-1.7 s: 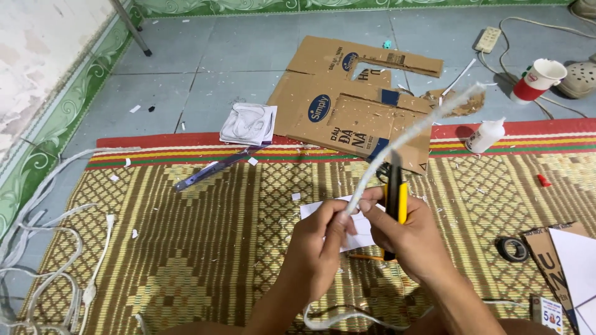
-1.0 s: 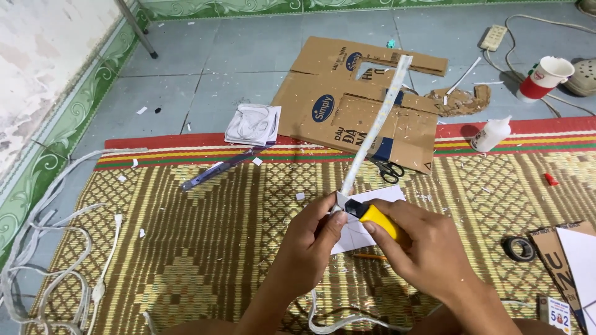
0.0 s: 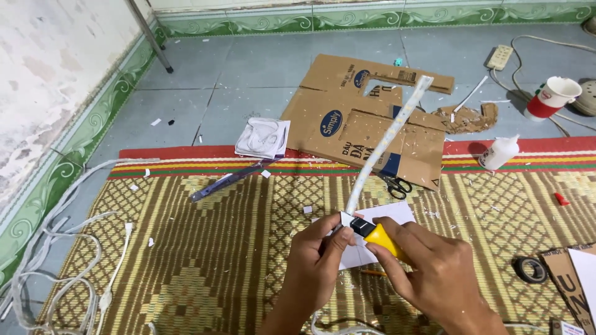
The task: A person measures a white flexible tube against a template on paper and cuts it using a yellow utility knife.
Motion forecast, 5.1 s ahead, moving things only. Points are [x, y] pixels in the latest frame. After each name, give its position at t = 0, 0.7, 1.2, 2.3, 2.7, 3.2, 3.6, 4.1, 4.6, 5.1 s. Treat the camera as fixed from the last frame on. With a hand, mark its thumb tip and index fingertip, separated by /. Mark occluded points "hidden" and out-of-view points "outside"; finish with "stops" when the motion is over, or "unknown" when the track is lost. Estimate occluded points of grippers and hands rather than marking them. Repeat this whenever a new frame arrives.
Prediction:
white flexible tube: [350, 208] [351, 211] [350, 210] [344, 210] [367, 225] [372, 233] [374, 242] [371, 239] [377, 240] [376, 242]
yellow utility knife: [380, 238] [380, 241] [378, 240] [402, 221] [407, 210] [404, 226] [387, 244] [394, 238] [427, 225] [421, 227]
left hand: [349, 234]/[357, 227] [349, 235]/[361, 219] [347, 233]/[353, 239] [343, 230]/[349, 214] [361, 241]/[368, 234] [366, 250]/[373, 244] [366, 258]/[371, 255] [365, 256]/[374, 251] [364, 249]/[374, 260] [367, 259]/[372, 263]
right hand: [380, 244]/[384, 223] [377, 246]/[381, 227] [378, 246]/[382, 227] [395, 226]/[380, 212] [381, 211]/[380, 229] [389, 210]/[385, 229] [376, 225]/[370, 231] [383, 224]/[378, 236] [399, 230]/[397, 242] [392, 234]/[401, 254]

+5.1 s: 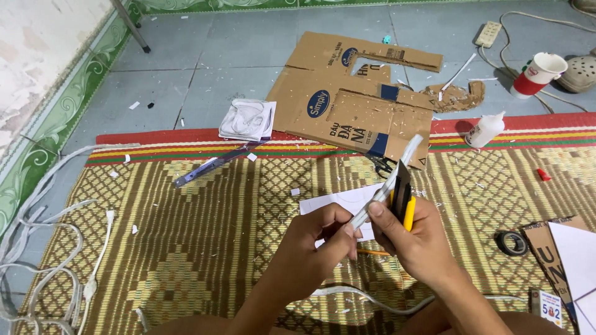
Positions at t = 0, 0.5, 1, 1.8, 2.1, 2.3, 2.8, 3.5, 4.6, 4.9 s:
white flexible tube: [359, 220] [357, 216] [359, 220] [361, 227] [359, 219] [353, 214] [328, 192] [330, 182] stops
yellow utility knife: [404, 203] [395, 207] [399, 202] [402, 201] [400, 196] [398, 191] [367, 203] [359, 211] stops
left hand: [350, 237]/[355, 241] [343, 232]/[334, 234] [341, 246]/[340, 246] [348, 242]/[348, 251] [350, 235]/[351, 243] [351, 230]/[356, 212] [326, 202]/[340, 194] [327, 206]/[344, 183] [326, 206]/[341, 187] [326, 203]/[338, 188]
right hand: [375, 211]/[384, 231] [367, 211]/[370, 223] [373, 208]/[384, 232] [373, 213]/[379, 228] [371, 205]/[381, 226] [371, 194]/[373, 213] [368, 213]/[361, 195] [360, 222]/[360, 202] [360, 218]/[359, 193] [358, 217]/[357, 193]

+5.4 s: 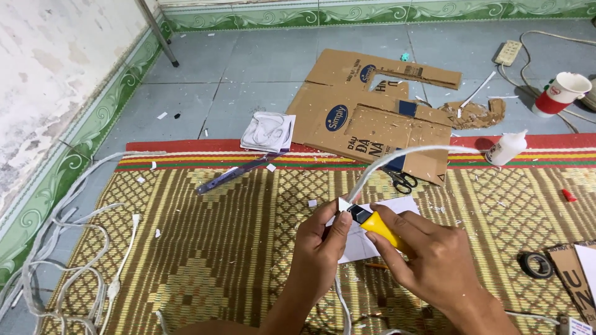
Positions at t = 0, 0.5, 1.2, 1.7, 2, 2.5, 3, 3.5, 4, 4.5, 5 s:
yellow utility knife: [376, 225] [376, 223] [378, 224] [377, 224] [377, 224] [377, 223] [380, 225] [383, 223] [389, 223] [387, 227] [384, 228]
left hand: [347, 219]/[359, 199] [348, 216]/[359, 216] [346, 213]/[360, 190] [349, 214]/[361, 206] [349, 213]/[356, 221] [349, 213]/[357, 220] [351, 216]/[351, 218] [356, 216]/[352, 217] [344, 217]/[357, 200] [354, 231]/[351, 197] [356, 227]/[358, 202]
right hand: [380, 235]/[378, 213] [381, 232]/[381, 209] [381, 233]/[380, 207] [381, 233]/[381, 209] [381, 231]/[381, 206] [381, 232]/[382, 206] [381, 235]/[382, 207] [384, 234]/[389, 207] [388, 233]/[389, 209] [387, 239]/[386, 217] [386, 238]/[386, 215]

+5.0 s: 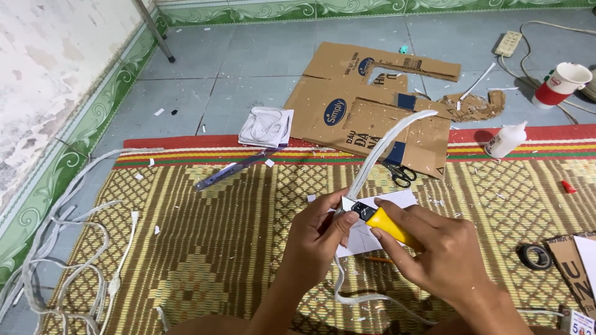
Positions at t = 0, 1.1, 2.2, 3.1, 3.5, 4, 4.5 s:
left hand: [354, 220]/[355, 196] [350, 214]/[354, 187] [343, 207]/[337, 213] [340, 215]/[346, 209] [349, 215]/[355, 219] [351, 215]/[364, 198] [351, 212]/[347, 231]

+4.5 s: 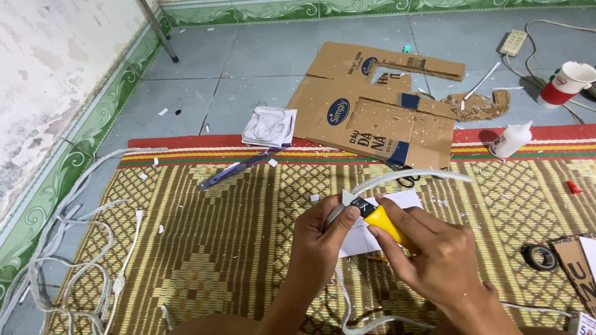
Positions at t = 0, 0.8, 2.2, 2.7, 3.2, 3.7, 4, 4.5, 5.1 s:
left hand: [353, 213]/[349, 231] [351, 210]/[356, 207] [353, 213]/[362, 186] [349, 208]/[357, 193] [353, 208]/[358, 183] [359, 214]/[366, 201] [356, 212]/[362, 206] [351, 210]/[357, 187] [353, 209]/[355, 228]

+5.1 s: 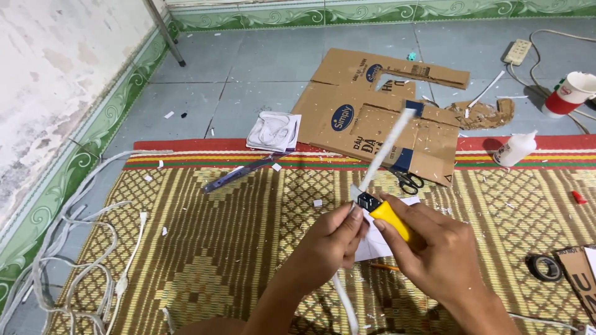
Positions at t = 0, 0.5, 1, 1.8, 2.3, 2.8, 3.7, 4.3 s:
white flexible tube: [361, 189] [354, 203] [354, 198] [364, 201] [360, 204] [355, 209] [363, 199] [363, 197]
yellow utility knife: [386, 216] [381, 218] [379, 227] [384, 226] stops
left hand: [359, 215]/[361, 233] [349, 219]/[355, 217] [348, 222]/[357, 223] [361, 223]/[367, 214] [361, 222]/[363, 220] [361, 221]/[362, 222] [348, 217]/[357, 209] [355, 215]/[366, 206]
right hand: [386, 226]/[387, 201] [381, 228]/[379, 219] [377, 238]/[378, 216] [385, 234]/[386, 209] stops

